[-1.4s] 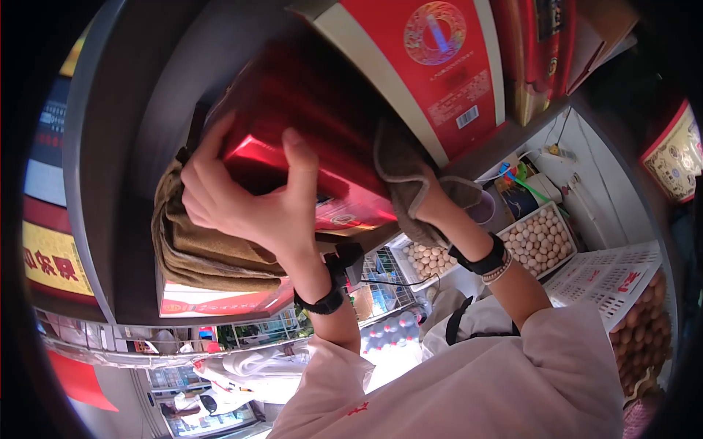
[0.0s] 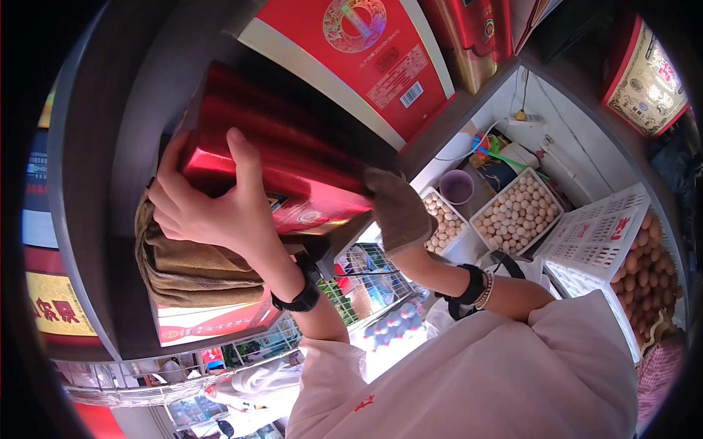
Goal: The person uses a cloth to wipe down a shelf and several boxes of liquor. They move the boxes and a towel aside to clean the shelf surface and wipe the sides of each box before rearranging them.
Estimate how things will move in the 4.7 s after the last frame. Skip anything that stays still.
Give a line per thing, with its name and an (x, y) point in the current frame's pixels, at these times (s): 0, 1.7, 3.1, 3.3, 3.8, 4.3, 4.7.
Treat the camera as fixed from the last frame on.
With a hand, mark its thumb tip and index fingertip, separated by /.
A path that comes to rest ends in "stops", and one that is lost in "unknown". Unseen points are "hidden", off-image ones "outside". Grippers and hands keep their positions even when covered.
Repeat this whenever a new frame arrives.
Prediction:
shiny red liquor box with blue label: (283, 159) (305, 159) (275, 175) (273, 175) (235, 155) (268, 167) (258, 170)
small gray-brown cloth: (398, 211) (388, 232) (390, 237) (397, 237) (292, 178) (380, 201) (365, 236)
left hand: (235, 130)/(188, 142) (264, 127)/(194, 122) (176, 187)/(169, 167) (170, 191)/(167, 169) (159, 196)/(174, 159) (172, 192)/(173, 159) (382, 308)/(337, 277)
right hand: (370, 196)/(364, 175) (371, 231)/(392, 185) (384, 262)/(364, 243) (415, 249)/(396, 225) (278, 208)/(255, 139) (390, 213)/(367, 177) (391, 244)/(352, 213)

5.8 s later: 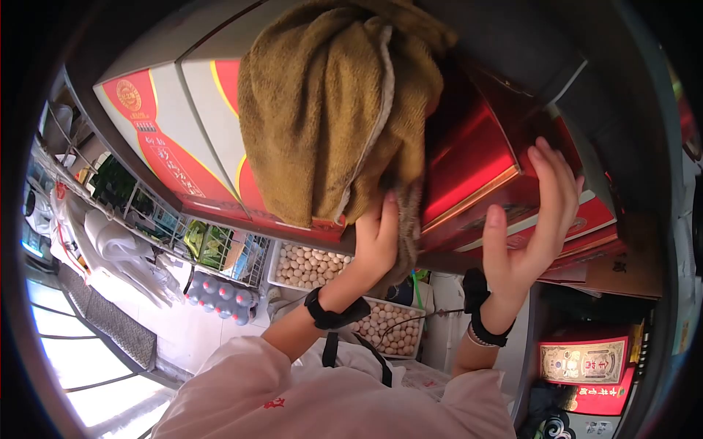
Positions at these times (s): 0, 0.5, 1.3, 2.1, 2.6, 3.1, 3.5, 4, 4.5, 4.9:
shiny red liquor box with blue label: (500, 176) (482, 178) (461, 195) (487, 187) (503, 183) (503, 159) (505, 160) (505, 160) (508, 152) (514, 154)
small gray-brown cloth: (402, 228) (379, 244) (399, 302) (406, 271) (411, 243) (386, 232) (418, 262) (394, 309) (372, 309) (359, 309)
red and white liquor box: (584, 214) (584, 214) (584, 214) (567, 224) (561, 215) (551, 211) (558, 214) stops
left hand: (392, 193)/(401, 199) (371, 229)/(370, 237) (389, 297)/(388, 306) (424, 246)/(398, 176) (438, 210)/(424, 162) (454, 179)/(432, 143) (438, 244)/(438, 205) (394, 285)/(404, 273) (370, 283)/(382, 277) (356, 283)/(367, 278)
right hand: (489, 201)/(530, 150) (499, 195)/(543, 152) (506, 201)/(553, 160) (570, 226)/(610, 211) (570, 201)/(610, 193) (568, 192)/(604, 186) (449, 257)/(453, 239) (430, 213)/(430, 183) (444, 173)/(442, 152) (458, 170)/(458, 149)

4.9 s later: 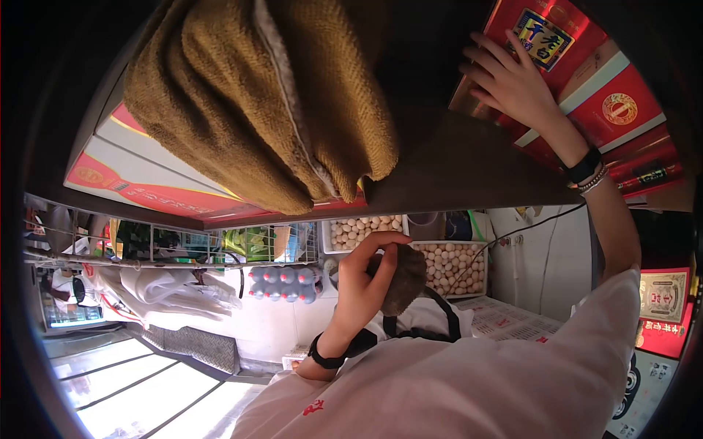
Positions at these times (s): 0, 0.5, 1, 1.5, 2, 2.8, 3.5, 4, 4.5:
small gray-brown cloth: (401, 277) (380, 288) (410, 256) (457, 118) (406, 129) (389, 84) (449, 172) (442, 152) (433, 167)
left hand: (392, 249)/(403, 240) (366, 259)/(375, 250) (395, 246)/(373, 203) (474, 206)/(468, 135) (413, 213)/(412, 185) (408, 214)/(408, 194) (397, 223)/(405, 212) (388, 240)/(398, 231) (362, 256)/(371, 248)
right hand: (475, 90)/(466, 66) (476, 93)/(467, 70) (438, 303)/(423, 271) (469, 107)/(484, 60) (380, 131)/(396, 91) (363, 99)/(387, 63) (415, 198)/(418, 148) (420, 162)/(415, 116) (403, 167)/(396, 124)

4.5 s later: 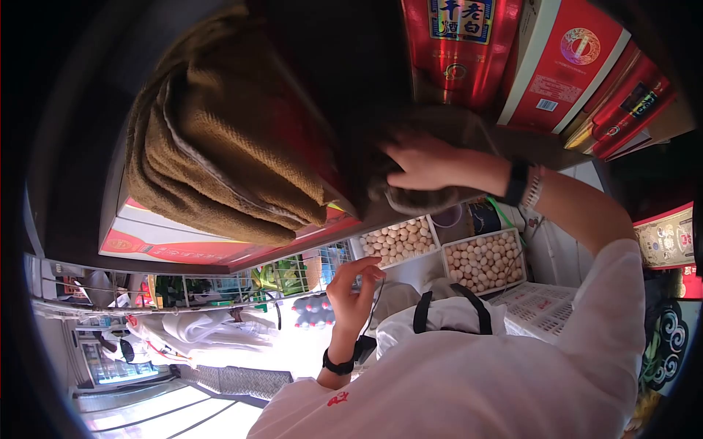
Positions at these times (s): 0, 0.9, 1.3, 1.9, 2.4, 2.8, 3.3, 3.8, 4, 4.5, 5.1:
small gray-brown cloth: (417, 170) (389, 169) (391, 158) (369, 110) (387, 162) (435, 175) (370, 115) (402, 190) (423, 176) (408, 164) (429, 168)
left hand: (368, 270)/(374, 261) (387, 279)/(395, 270) (359, 286)/(364, 271) (203, 127)/(177, 90) (196, 127)/(174, 97) (196, 127)/(174, 101) (197, 131)/(174, 98) (175, 131)/(167, 97) (173, 132)/(169, 97) (185, 129)/(174, 99) (168, 127)/(169, 92)
right hand: (389, 179)/(373, 140) (387, 188)/(353, 155) (377, 163)/(370, 125) (339, 109)/(345, 97) (380, 179)/(348, 160) (443, 195)/(411, 175) (338, 109)/(327, 85) (397, 199)/(363, 184) (438, 218)/(412, 215) (379, 152)/(367, 122) (423, 233)/(408, 208)

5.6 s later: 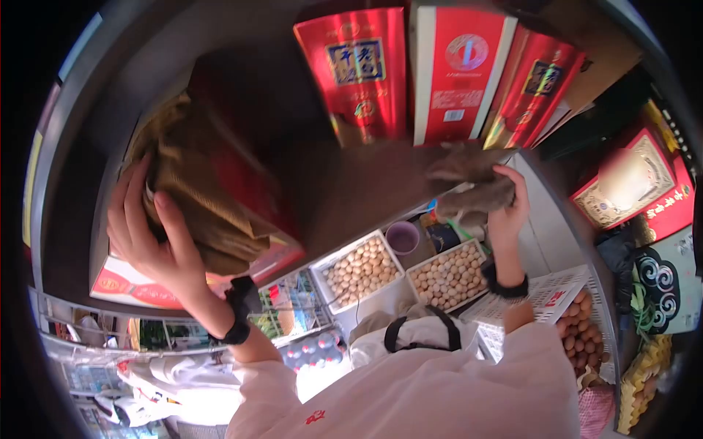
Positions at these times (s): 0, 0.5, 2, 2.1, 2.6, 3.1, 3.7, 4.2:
small gray-brown cloth: (472, 187) (437, 285) (355, 330) (356, 333) (382, 317) (385, 332) (368, 335) (342, 319)
left hand: (153, 188)/(140, 160) (412, 324)/(414, 282) (331, 350)/(336, 330) (336, 348)/(341, 328) (341, 335)/(348, 315) (351, 339)/(349, 309) (352, 338)/(349, 318) (330, 336)/(321, 305)
right hand: (489, 190)/(496, 169) (453, 273)/(454, 262) (382, 320)/(379, 309) (376, 328)/(371, 316) (414, 306)/(405, 302) (385, 342)/(383, 322) (384, 344)/(381, 328) (380, 342)/(380, 316)

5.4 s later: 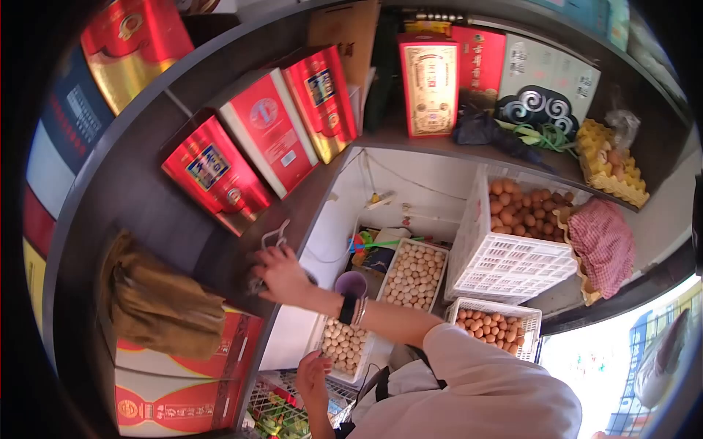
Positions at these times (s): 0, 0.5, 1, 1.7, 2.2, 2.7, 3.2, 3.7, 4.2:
small gray-brown cloth: (261, 269) (294, 201) (279, 265) (245, 246) (241, 274) hidden hidden hidden hidden
left hand: (318, 362)/(318, 352) (304, 387)/(302, 376) (289, 340)/(281, 324) (300, 304)/(300, 301) (298, 303)/(299, 302) unknown
right hand: (264, 294)/(257, 271) (286, 216)/(289, 198) (286, 278)/(279, 257) (253, 253)/(240, 238) (241, 284)/(225, 275) (336, 201)/(339, 197) (378, 203)/(381, 200) (365, 211)/(365, 209) (368, 218)/(366, 215)

